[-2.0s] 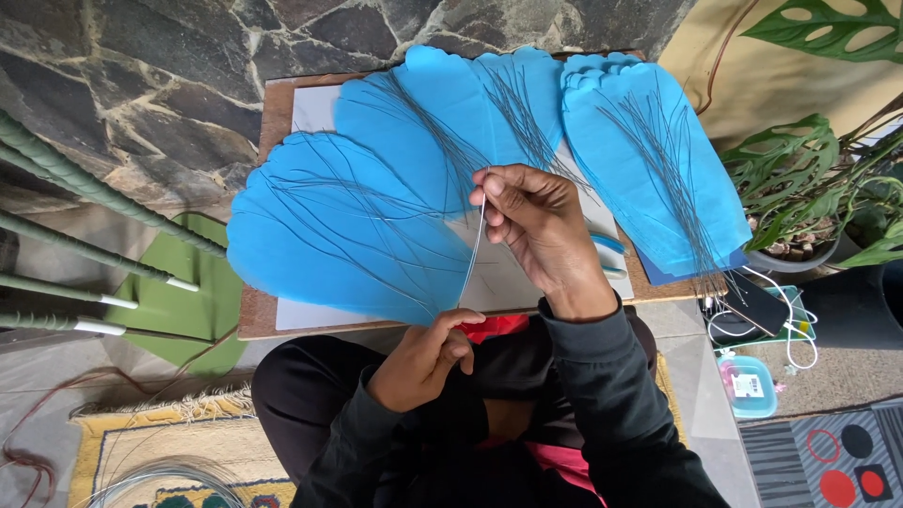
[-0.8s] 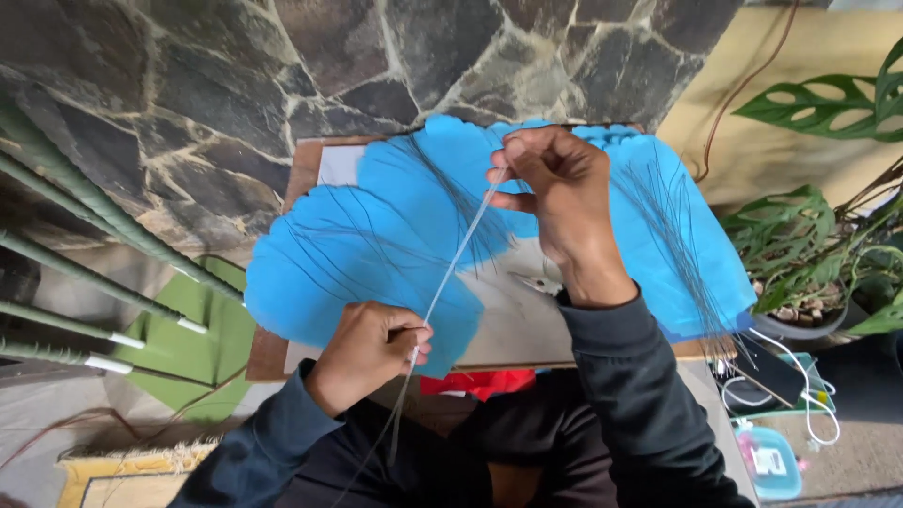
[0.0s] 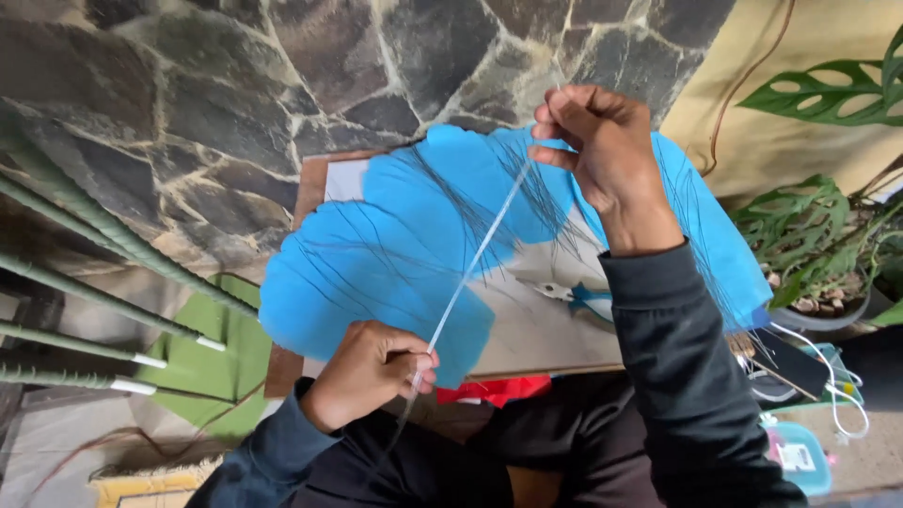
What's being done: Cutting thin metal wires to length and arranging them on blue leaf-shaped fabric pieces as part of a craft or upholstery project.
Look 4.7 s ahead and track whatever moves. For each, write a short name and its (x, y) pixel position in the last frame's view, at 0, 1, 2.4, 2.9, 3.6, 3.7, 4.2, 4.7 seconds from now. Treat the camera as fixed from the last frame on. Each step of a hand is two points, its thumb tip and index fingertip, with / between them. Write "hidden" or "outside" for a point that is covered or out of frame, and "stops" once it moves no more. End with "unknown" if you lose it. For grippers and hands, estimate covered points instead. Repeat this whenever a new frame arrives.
blue and cream long-nose pliers: (578, 296) (578, 296) (584, 315) (489, 358) (461, 346) (466, 342) (460, 352) (454, 357)
bunch of thin silver wire strands: (476, 260) (482, 274) (471, 177) (426, 232) (395, 290) (396, 295) (394, 326) (393, 337)
left hand: (428, 360)/(441, 360) (446, 366)/(453, 367) (470, 161)/(466, 160) (416, 222)/(422, 229) (393, 284)/(402, 285) (391, 291)/(400, 293) (389, 318)/(397, 320) (387, 333)/(393, 334)
right hand: (555, 98)/(548, 105) (557, 86)/(556, 97) (589, 334)/(604, 321) (487, 403)/(497, 391) (459, 404)/(450, 373) (463, 398)/(454, 367) (451, 416)/(450, 390) (443, 424)/(443, 403)

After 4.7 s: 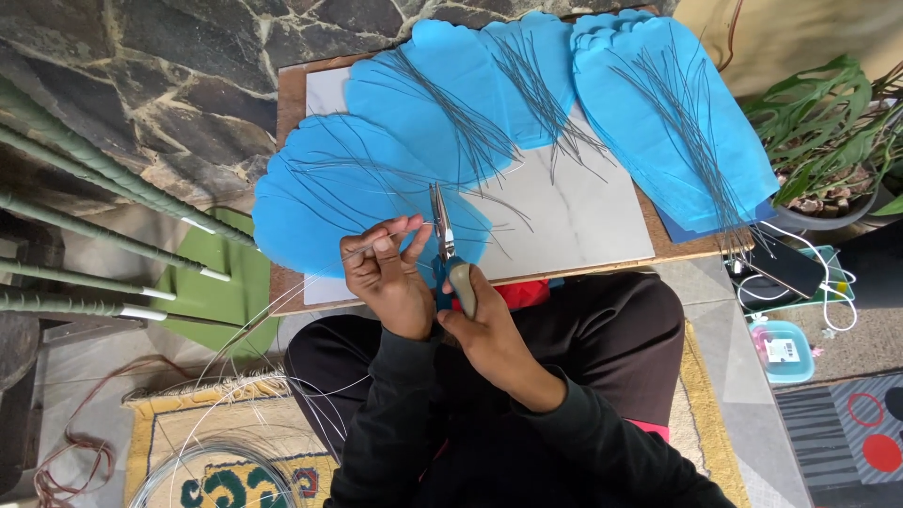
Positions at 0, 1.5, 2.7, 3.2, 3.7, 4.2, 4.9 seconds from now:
blue and cream long-nose pliers: (447, 258) (477, 258) (476, 226) (468, 222) (464, 226) (472, 225) (469, 268)
bunch of thin silver wire strands: (384, 241) (400, 245) (414, 229) (389, 211) (381, 200) (419, 211) (401, 189)
left hand: (378, 237)/(384, 238) (400, 240)/(406, 243) (424, 223)/(428, 223) (392, 204)/(398, 207) (384, 195)/(394, 200) (441, 231)/(449, 228) (419, 239)/(425, 226)
right hand: (440, 322)/(439, 303) (463, 272)/(453, 271) (448, 244)/(464, 257) (444, 243)/(456, 247) (448, 249)/(451, 256) (455, 231)/(455, 256) (465, 278)/(431, 304)

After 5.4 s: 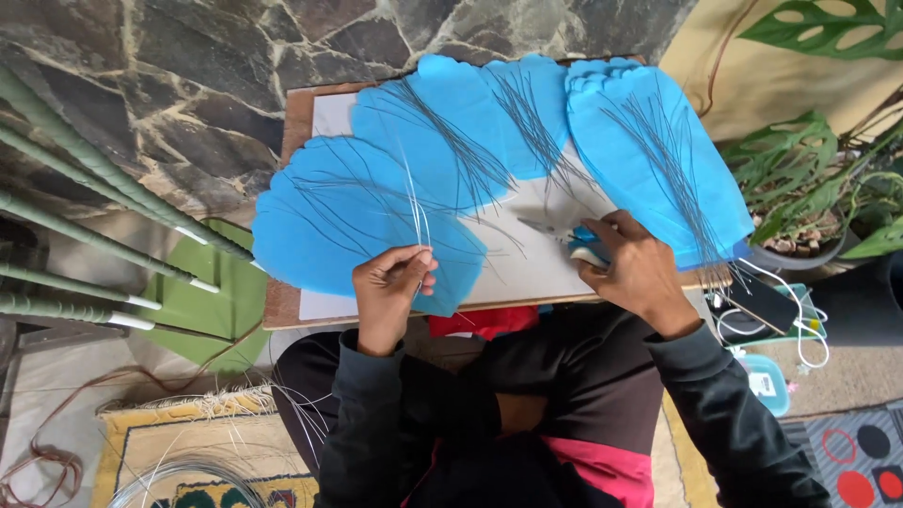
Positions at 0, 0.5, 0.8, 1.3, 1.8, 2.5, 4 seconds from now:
blue and cream long-nose pliers: (581, 237) (569, 229) (560, 237) stops
bunch of thin silver wire strands: (422, 233) (424, 235) (436, 240) (444, 243) (440, 261) (448, 265) (320, 298)
left hand: (428, 257)/(429, 249) (428, 258)/(429, 250) (436, 267)/(439, 260) (436, 280)/(445, 275) (442, 287)/(447, 289) (451, 303)/(453, 305) (323, 332)/(330, 322)
right hand: (580, 267)/(585, 228) (574, 257)/(579, 214) (520, 241)/(505, 227) (449, 249)/(450, 247) (471, 252)/(455, 245) (469, 256)/(465, 243) (388, 198)/(385, 201)

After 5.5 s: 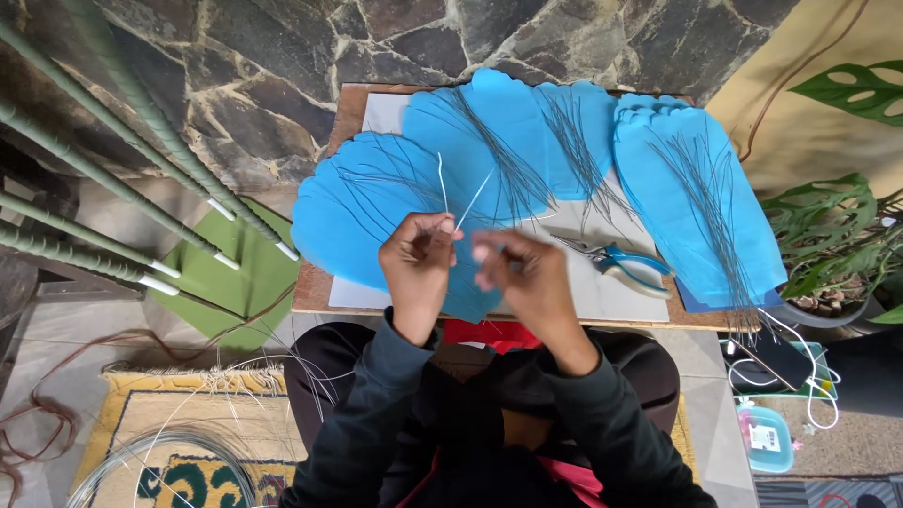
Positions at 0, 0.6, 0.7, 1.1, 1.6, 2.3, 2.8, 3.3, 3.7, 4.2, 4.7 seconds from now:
bunch of thin silver wire strands: (451, 219) (485, 231) (485, 230) (490, 224) (433, 187) (420, 182) (411, 199) (401, 220) (328, 233) (284, 269) (377, 138)
left hand: (446, 223)/(453, 221) (472, 243)/(485, 237) (472, 243)/(486, 236) (477, 244)/(488, 234) (386, 237)/(390, 231) (351, 241)/(366, 247) (318, 284)/(323, 300) (367, 275)/(373, 283) (314, 253)/(331, 252) (282, 259)/(294, 266) (375, 103)/(391, 128)
right hand: (477, 252)/(470, 245) (489, 215)/(488, 202) (489, 216)/(489, 203) (502, 190)/(493, 193) (492, 96)/(489, 110) (506, 74)/(506, 85) (523, 68)/(514, 77) unknown

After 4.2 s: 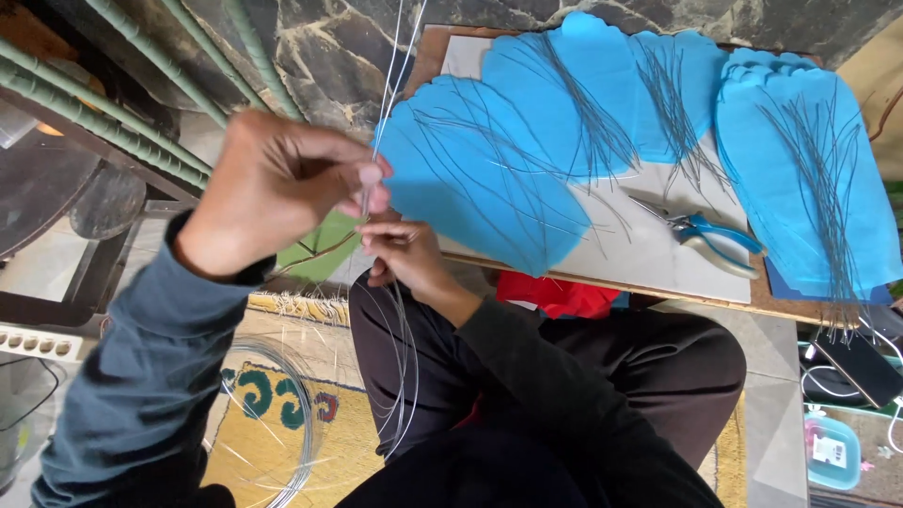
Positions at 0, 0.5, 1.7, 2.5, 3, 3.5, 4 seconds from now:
blue and cream long-nose pliers: (689, 229) (689, 229) (689, 229) (689, 229) (698, 226) (703, 230) (618, 313)
bunch of thin silver wire strands: (368, 190) (470, 64) (573, 122) (589, 160) (566, 195) (559, 194) (611, 213)
left hand: (378, 168)/(388, 176) outside/(510, 25) (570, 81)/(573, 91) (587, 124)/(596, 127) (572, 178)/(580, 179) (569, 186)/(574, 188) (623, 217)/(622, 220)
right hand: (363, 245)/(359, 231) (343, 303)/(329, 305) (578, 199)/(585, 141) (609, 222)/(598, 170) (696, 258)/(723, 235) (701, 253)/(718, 244) (629, 337)/(628, 344)

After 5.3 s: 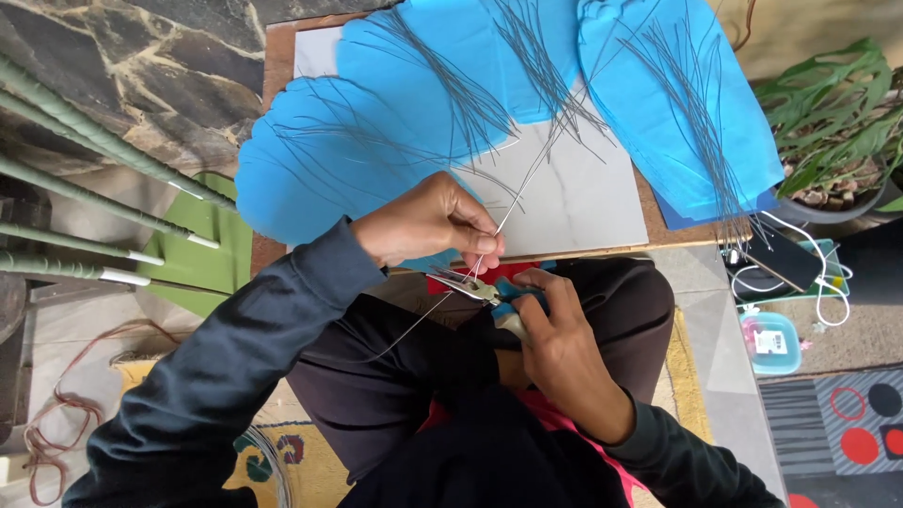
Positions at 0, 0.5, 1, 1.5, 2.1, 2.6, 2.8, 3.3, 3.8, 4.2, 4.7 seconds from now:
blue and cream long-nose pliers: (501, 299) (501, 301) (537, 312) (483, 302) (546, 234) (528, 273) (518, 283) (474, 255) (467, 254) (468, 256) (475, 245)
bunch of thin silver wire strands: (494, 237) (506, 244) (449, 178) (506, 153) (466, 95) (432, 193) (420, 193) (414, 215) (410, 222) stops
left hand: (496, 251)/(498, 254) (506, 264)/(509, 264) (452, 188)/(457, 187) (501, 158)/(509, 164) (480, 108)/(489, 119) (435, 194)/(439, 188) (429, 197)/(431, 188) (427, 216)/(430, 205) (424, 222)/(428, 208) stops
right hand: (509, 312)/(518, 306) (510, 319)/(520, 312) (538, 364)/(550, 355) (486, 359)/(493, 345) (516, 291)/(521, 267) (541, 322)/(529, 299) (527, 339)/(517, 314) (460, 311)/(464, 290) (452, 304)/(457, 286) (450, 306)/(456, 292) (452, 273)/(457, 280)

